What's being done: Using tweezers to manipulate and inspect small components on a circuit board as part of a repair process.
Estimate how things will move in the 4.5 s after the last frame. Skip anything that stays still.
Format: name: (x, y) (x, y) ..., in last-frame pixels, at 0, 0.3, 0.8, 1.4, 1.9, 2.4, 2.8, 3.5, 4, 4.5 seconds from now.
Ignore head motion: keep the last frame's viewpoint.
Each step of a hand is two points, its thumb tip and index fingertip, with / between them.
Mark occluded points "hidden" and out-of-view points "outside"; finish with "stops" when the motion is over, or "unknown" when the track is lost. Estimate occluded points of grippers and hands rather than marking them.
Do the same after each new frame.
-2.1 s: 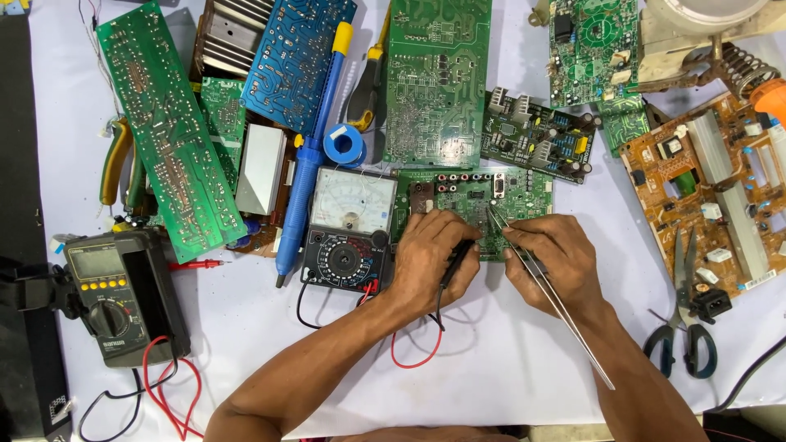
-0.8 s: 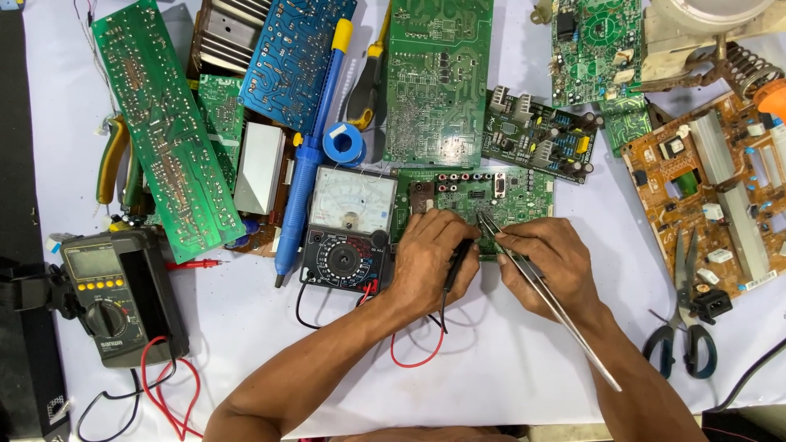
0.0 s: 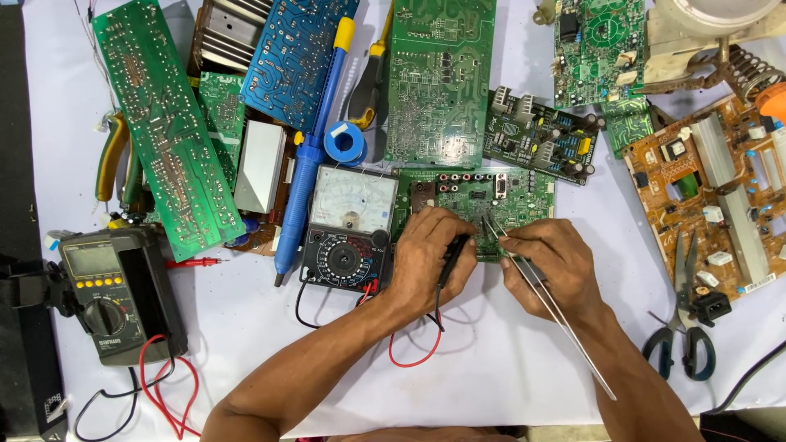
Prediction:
left hand: (469, 237)/(475, 234) (470, 236)/(474, 235) (470, 239)/(473, 238) (477, 244)/(476, 243) (474, 243)/(475, 241) (480, 246)/(478, 246) (474, 242)/(478, 239) (479, 245)/(480, 243) stops

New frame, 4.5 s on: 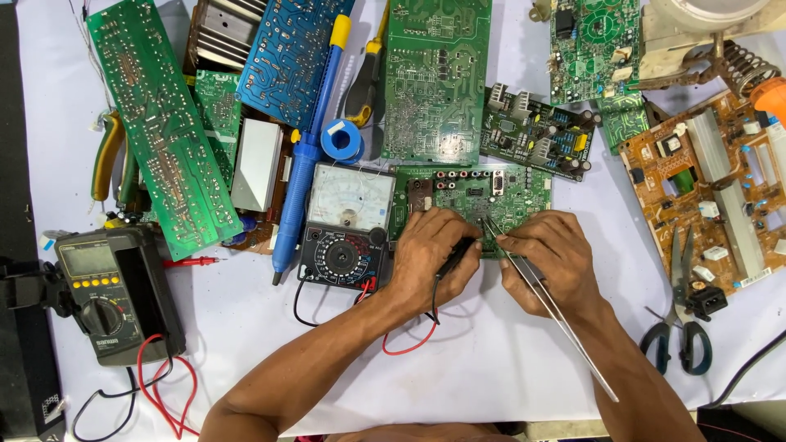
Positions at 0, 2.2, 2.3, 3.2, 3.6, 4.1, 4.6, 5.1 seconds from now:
long metal tweezers: (551, 309) (550, 298) (547, 299) (580, 290) (561, 302) (557, 299) (564, 295) (556, 302)
black multimeter probe: (453, 258) (496, 275) (496, 275) (461, 265) (454, 243) stops
right hand: (501, 256)/(500, 246) (500, 248)/(499, 237) (499, 248)/(500, 237) (522, 247)/(528, 243) (512, 256)/(511, 250) (512, 247)/(510, 234) (516, 247)/(513, 233) (508, 249)/(508, 242)

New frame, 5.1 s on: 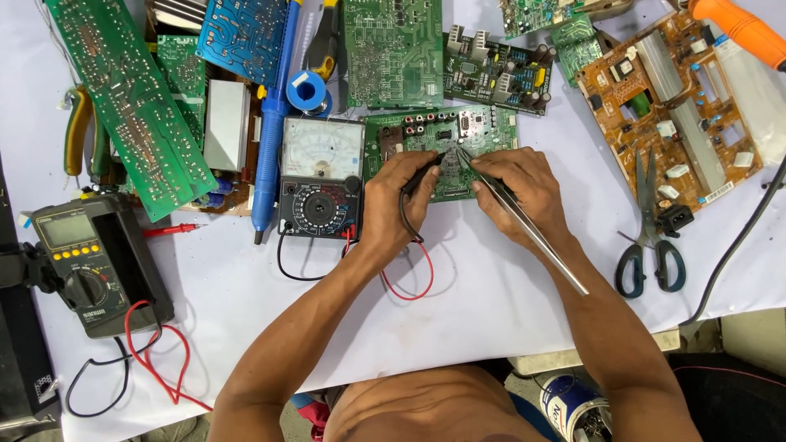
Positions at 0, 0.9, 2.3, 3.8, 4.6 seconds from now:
long metal tweezers: (523, 221) (524, 216) (546, 221) (534, 211) (551, 201)
left hand: (435, 168)/(436, 155) (433, 171)/(433, 159) (438, 172)/(442, 158) (438, 168)/(442, 154) (470, 214)/(481, 199)
right hand: (474, 177)/(473, 169) (476, 176)/(476, 167) (484, 190)/(482, 184) (477, 177)/(473, 168) (498, 175)/(490, 158)

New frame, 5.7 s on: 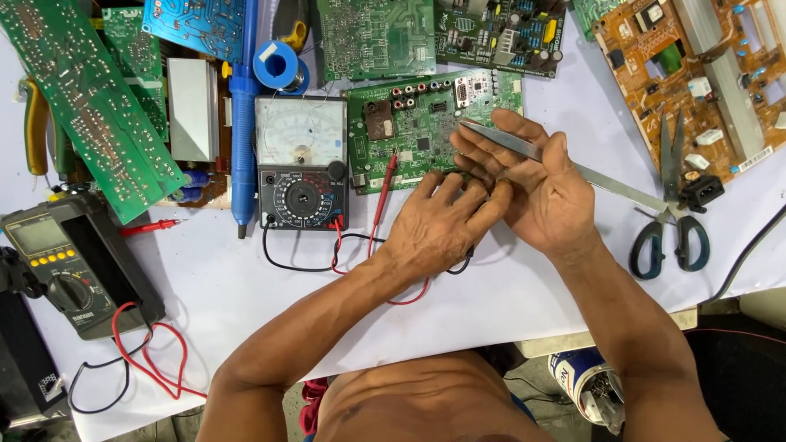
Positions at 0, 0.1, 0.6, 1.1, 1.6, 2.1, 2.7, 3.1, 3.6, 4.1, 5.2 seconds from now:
long metal tweezers: (565, 166) (564, 168) (556, 163) (559, 161) (569, 157) (559, 161) (526, 204) (535, 206) (519, 207) (521, 206) (523, 213)
black multimeter probe: (473, 243) (473, 243) (473, 243) (473, 243) (473, 243) (473, 243) (408, 160) (406, 160) (400, 160) (404, 169) (404, 171)
left hand: (486, 206)/(499, 194) (480, 194)/(518, 174) (475, 193)/(516, 172) (478, 194)/(510, 173) (472, 194)/(506, 179) (472, 194)/(506, 183) (425, 147)/(421, 132) (424, 146)/(421, 138) (422, 147)/(421, 137) (422, 153)/(421, 144) (422, 155)/(421, 148)
right hand: (565, 140)/(504, 115) (558, 139)/(496, 117) (568, 137)/(507, 100) (577, 134)/(519, 89) (594, 131)/(534, 81) (583, 134)/(521, 85) (466, 169)/(475, 145) (476, 161)/(478, 155) (465, 166)/(464, 153) (465, 168)/(467, 160) (470, 169)/(471, 165)

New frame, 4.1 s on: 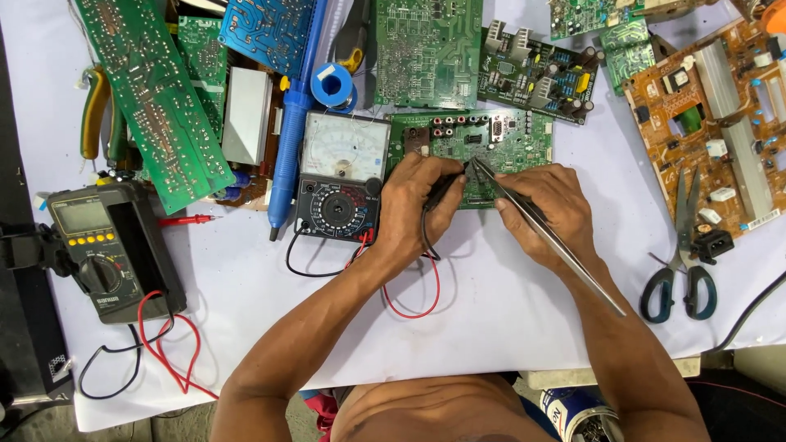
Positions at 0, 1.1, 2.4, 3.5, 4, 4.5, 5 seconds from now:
long metal tweezers: (549, 237) (551, 244) (553, 258) (539, 254) (557, 260) (550, 247) (546, 246)
left hand: (461, 178)/(461, 170) (459, 180)/(459, 174) (459, 183)/(457, 178) (459, 181)/(459, 177) (464, 186)/(465, 181) (466, 189)/(464, 184) (471, 190)/(467, 186)
right hand: (498, 196)/(501, 189) (503, 198)/(504, 194) (503, 210)/(502, 205) (498, 206)/(499, 206) (505, 208)/(501, 208) (499, 201)/(499, 194) (498, 204)/(498, 191)

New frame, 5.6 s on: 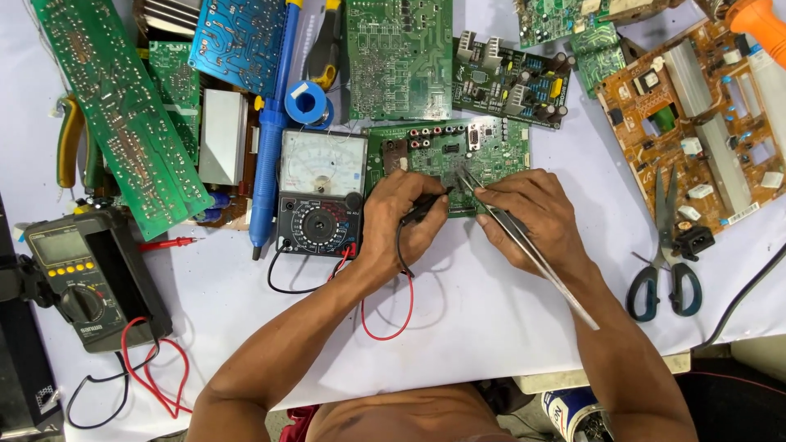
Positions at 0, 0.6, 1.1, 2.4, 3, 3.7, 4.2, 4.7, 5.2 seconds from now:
long metal tweezers: (528, 249) (533, 244) (523, 245) (528, 244) (531, 243) (522, 246) (523, 245) (514, 241) (518, 239)
left hand: (445, 195)/(442, 191) (434, 183)/(435, 177) (436, 186)/(435, 182) (443, 192)/(441, 188) (434, 186)/(433, 182) (438, 189)/(435, 187) (444, 195)/(440, 190) (442, 191)/(438, 186) (436, 179)/(434, 174)

